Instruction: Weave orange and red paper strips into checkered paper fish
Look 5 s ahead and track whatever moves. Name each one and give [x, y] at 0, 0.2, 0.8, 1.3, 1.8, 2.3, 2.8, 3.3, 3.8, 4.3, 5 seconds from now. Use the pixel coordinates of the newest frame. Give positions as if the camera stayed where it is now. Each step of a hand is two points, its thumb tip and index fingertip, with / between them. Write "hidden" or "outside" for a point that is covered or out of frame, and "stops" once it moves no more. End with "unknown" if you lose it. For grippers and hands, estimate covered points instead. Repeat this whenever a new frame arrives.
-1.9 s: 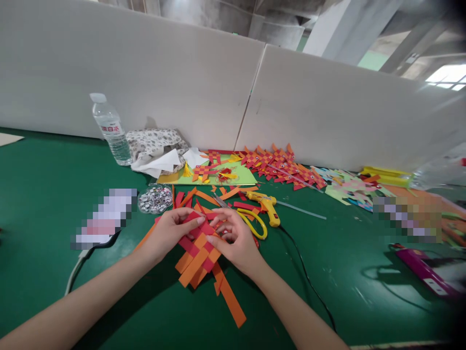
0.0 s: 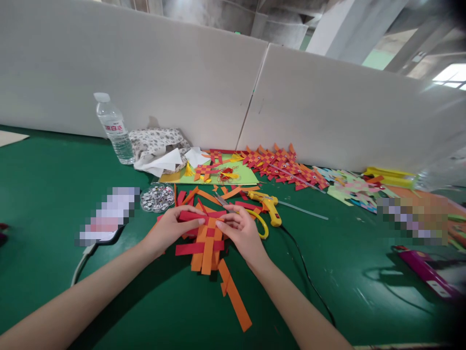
woven orange and red paper fish: [205, 241] [206, 245] [202, 235] [204, 235] [209, 241] [213, 257] [216, 239] [209, 213] stops
left hand: [205, 219]/[203, 217] [207, 223]/[205, 221] [200, 213]/[198, 210] [200, 212]/[198, 209] [206, 220]/[205, 219] [210, 228]/[209, 230] [205, 224]/[206, 220] [197, 215]/[196, 211] [196, 216]/[192, 211] [198, 215]/[194, 210] [200, 216]/[199, 207]
right hand: [218, 222]/[225, 210] [217, 223]/[223, 211] [215, 255]/[217, 206] [229, 212]/[229, 201] [218, 222]/[219, 216] [216, 233]/[216, 226] [231, 205]/[221, 210] [233, 208]/[231, 207] [230, 213]/[232, 211] [218, 227]/[224, 223] [223, 218]/[237, 220]

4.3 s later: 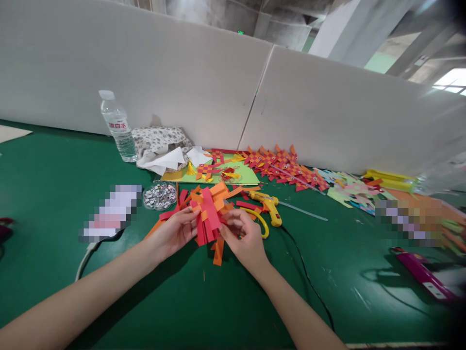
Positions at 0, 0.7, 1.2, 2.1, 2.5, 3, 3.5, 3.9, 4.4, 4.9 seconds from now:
woven orange and red paper fish: [211, 210] [214, 211] [214, 214] [212, 217] [211, 216] [211, 218] [216, 215] [215, 216] [211, 228] [219, 246]
left hand: [200, 213]/[197, 209] [202, 215]/[202, 206] [209, 223]/[202, 213] [207, 220]/[202, 213] [206, 218]/[201, 213] [207, 218]/[203, 213] [207, 214]/[204, 206] [207, 214]/[205, 210] [206, 215]/[201, 215] [218, 231]/[215, 233]
right hand: [220, 226]/[226, 222] [225, 217]/[238, 219] [227, 215]/[237, 216] [221, 223]/[233, 221] [220, 225]/[231, 223] [218, 227]/[232, 222] [220, 224]/[234, 219] [225, 218]/[238, 214] [217, 231]/[231, 220] [220, 223]/[235, 216]

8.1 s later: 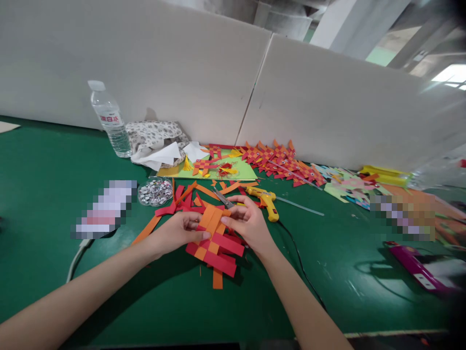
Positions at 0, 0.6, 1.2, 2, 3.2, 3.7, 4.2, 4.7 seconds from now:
woven orange and red paper fish: [215, 240] [206, 220] [204, 208] [206, 208] [213, 206] [205, 218] [206, 222] [206, 233]
left hand: [212, 235]/[203, 233] [211, 221]/[209, 210] [212, 227]/[207, 214] [211, 225]/[207, 211] [210, 227]/[205, 207] [205, 212]/[199, 195] [204, 210]/[197, 199] [212, 222]/[205, 204]
right hand: [222, 218]/[229, 202] [213, 226]/[219, 204] [214, 224]/[222, 201] [216, 218]/[226, 201] [216, 221]/[228, 197] [211, 230]/[218, 200] [211, 227]/[220, 195] [211, 224]/[222, 195]

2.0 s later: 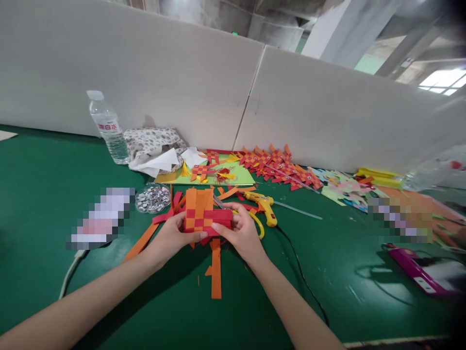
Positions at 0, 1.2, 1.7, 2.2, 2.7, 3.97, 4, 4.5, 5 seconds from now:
woven orange and red paper fish: [204, 215] [210, 213] [203, 225] [203, 229] [204, 241] [210, 228] [211, 230] [215, 244] [220, 251]
left hand: [209, 233]/[204, 218] [208, 234]/[203, 214] [202, 220]/[196, 202] [201, 218]/[194, 206] [209, 230]/[203, 211] [204, 227]/[196, 211] [205, 229]/[197, 213] [207, 233]/[204, 221] [212, 238]/[208, 228]
right hand: [214, 225]/[224, 208] [213, 229]/[225, 204] [208, 238]/[216, 207] [209, 235]/[217, 202] [209, 232]/[219, 202] [212, 229]/[223, 203] [211, 231]/[222, 203] [213, 232]/[223, 201] [216, 226]/[226, 200]

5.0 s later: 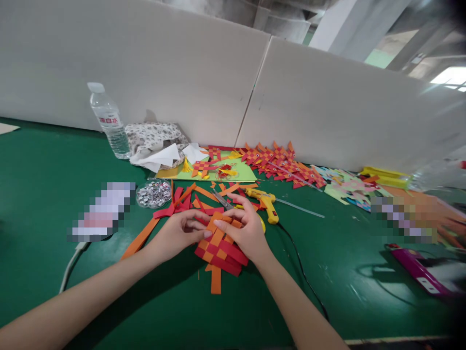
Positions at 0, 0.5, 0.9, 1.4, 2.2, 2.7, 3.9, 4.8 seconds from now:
woven orange and red paper fish: [221, 246] [219, 249] [222, 249] [218, 244] [210, 229] [200, 223] [205, 230] [212, 230]
left hand: [212, 233]/[209, 222] [211, 234]/[209, 222] [213, 236]/[212, 225] [212, 239]/[209, 221] [210, 233]/[210, 220] [207, 220]/[208, 213] [208, 226]/[209, 221] [207, 224]/[202, 218]
right hand: [216, 221]/[228, 196] [216, 223]/[224, 201] [216, 223]/[222, 200] [218, 222]/[226, 198] [219, 224]/[232, 192] [211, 227]/[220, 201] [212, 232]/[217, 203] [211, 231]/[217, 205]

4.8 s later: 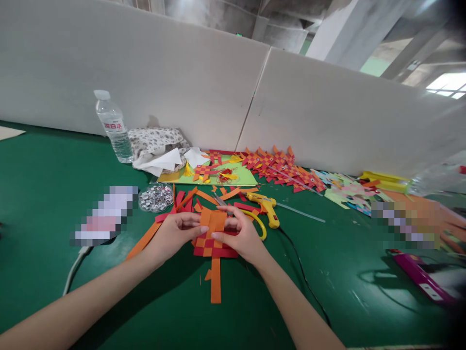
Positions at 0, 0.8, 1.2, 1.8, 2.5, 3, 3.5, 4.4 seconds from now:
woven orange and red paper fish: [214, 235] [217, 235] [219, 241] [214, 235] [207, 231] [205, 231] [201, 226] [206, 236]
left hand: [209, 229]/[204, 222] [210, 231]/[206, 223] [211, 234]/[206, 224] [209, 231]/[200, 218] [211, 227]/[207, 217] [207, 226]/[207, 218] [208, 224]/[206, 220] [201, 254]/[219, 229]
right hand: [213, 236]/[219, 209] [216, 229]/[223, 204] [216, 229]/[224, 204] [220, 223]/[229, 203] [214, 232]/[223, 206] [213, 234]/[220, 207] [212, 234]/[220, 204] [220, 223]/[227, 204]

